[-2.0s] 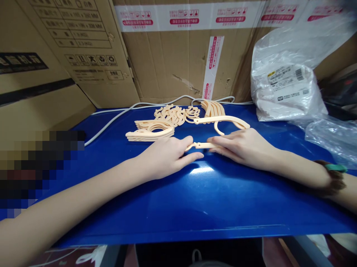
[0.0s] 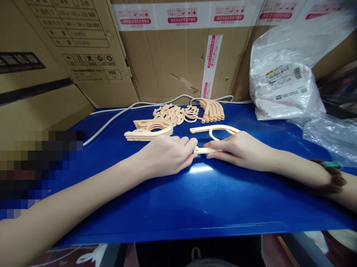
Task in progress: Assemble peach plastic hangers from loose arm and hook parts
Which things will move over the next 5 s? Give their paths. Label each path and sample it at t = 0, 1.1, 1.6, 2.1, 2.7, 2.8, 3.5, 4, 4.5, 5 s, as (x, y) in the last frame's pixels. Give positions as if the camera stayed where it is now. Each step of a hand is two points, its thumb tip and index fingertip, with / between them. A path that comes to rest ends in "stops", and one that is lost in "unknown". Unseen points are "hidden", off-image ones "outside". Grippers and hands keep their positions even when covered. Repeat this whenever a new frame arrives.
peach folding hanger body: (219, 136) (219, 136) (219, 137) (219, 133) (214, 130) (213, 133) (213, 139) (212, 144) (214, 146) (214, 146)
small curved peach clip: (195, 150) (193, 153) hidden hidden hidden hidden (186, 157) (186, 165) (191, 166) (192, 152)
left hand: (196, 153)/(184, 153) (193, 155)/(184, 156) (193, 154)/(184, 157) (195, 152)/(191, 149) (191, 148)/(190, 144) (191, 149)/(189, 144) (194, 156)/(193, 154) (200, 170)/(198, 160) (188, 169)/(201, 169) (184, 159)/(200, 162)
right hand: (209, 156)/(204, 155) (209, 156)/(203, 154) (209, 157)/(204, 155) (208, 154)/(204, 148) (214, 144)/(210, 141) (217, 139)/(212, 138) (217, 137)/(211, 138) (216, 138)/(209, 137) (221, 137)/(205, 137) (217, 138)/(207, 138)

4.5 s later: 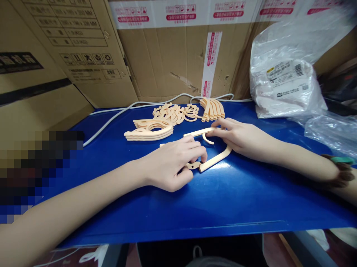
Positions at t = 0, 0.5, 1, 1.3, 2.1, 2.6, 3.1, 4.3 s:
small curved peach clip: (191, 165) (192, 151) (201, 145) (201, 143) (201, 148) (203, 153) hidden hidden
left hand: (188, 169)/(202, 168) (184, 159)/(201, 162) (183, 152)/(200, 158) (183, 149)/(200, 154) (202, 157)/(204, 151) (201, 156)/(202, 153) (202, 155)/(201, 155) (201, 153)/(196, 146)
right hand: (222, 136)/(205, 136) (217, 136)/(207, 137) (218, 135)/(211, 136) (219, 133)/(212, 135) (217, 133)/(212, 134) (217, 134)/(212, 134) (216, 137)/(209, 136) (213, 145)/(208, 144)

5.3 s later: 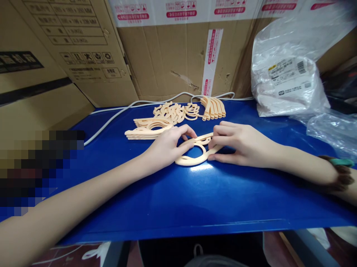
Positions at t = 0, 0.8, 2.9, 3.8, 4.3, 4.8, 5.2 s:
peach folding hanger body: (199, 150) (198, 147) (199, 143) stops
small curved peach clip: hidden hidden (174, 106) (198, 76) (253, 126) (233, 140) (231, 143)
left hand: (195, 142)/(197, 140) (199, 145)/(200, 143) (204, 157)/(207, 153) stops
right hand: (211, 158)/(212, 152) (211, 162)/(205, 159) (172, 105)/(173, 106) (209, 66)/(207, 68) (243, 99)/(241, 115) (222, 150)/(230, 148) (220, 152)/(226, 146)

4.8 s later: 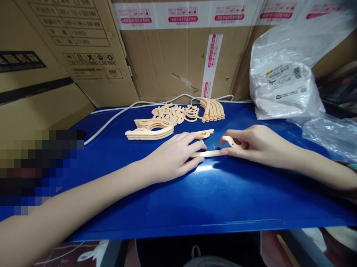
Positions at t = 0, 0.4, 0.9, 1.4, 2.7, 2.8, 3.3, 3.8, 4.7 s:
small curved peach clip: (231, 142) (229, 145) (226, 146) (223, 142) (226, 142) (226, 141) (225, 141) (224, 142) (231, 144)
left hand: (204, 158)/(208, 152) (205, 159)/(207, 153) (204, 159)/(203, 148) (203, 155)/(201, 155) (204, 151)/(203, 150) (204, 153)/(204, 151) (204, 152)/(207, 148) (204, 151)/(207, 149) (204, 152)/(204, 152)
right hand: (221, 152)/(228, 150) (219, 153)/(224, 148) (218, 153)/(220, 151) (218, 147)/(214, 143) (219, 147)/(225, 154) (220, 148)/(224, 153) (221, 148)/(227, 154) (220, 149)/(222, 154) (220, 147)/(240, 155)

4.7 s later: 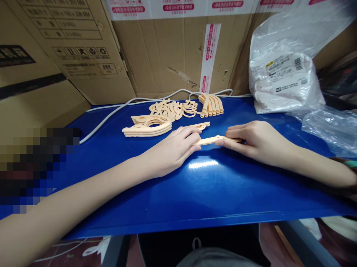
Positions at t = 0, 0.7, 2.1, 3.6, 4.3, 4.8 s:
peach folding hanger body: (196, 135) (197, 136) (196, 137) (194, 141) (192, 144) (193, 145)
small curved peach clip: (230, 139) (230, 140) hidden (211, 143) (212, 150) (208, 157)
left hand: (202, 147)/(203, 147) (201, 147)/(203, 145) (200, 147)/(203, 147) (205, 159)/(201, 134) (209, 167)/(201, 131) (211, 171)/(200, 130)
right hand: (218, 142)/(239, 149) (219, 144)/(239, 150) (218, 147)/(235, 155) (228, 152)/(219, 155) (223, 176)/(225, 164) (224, 182)/(215, 169)

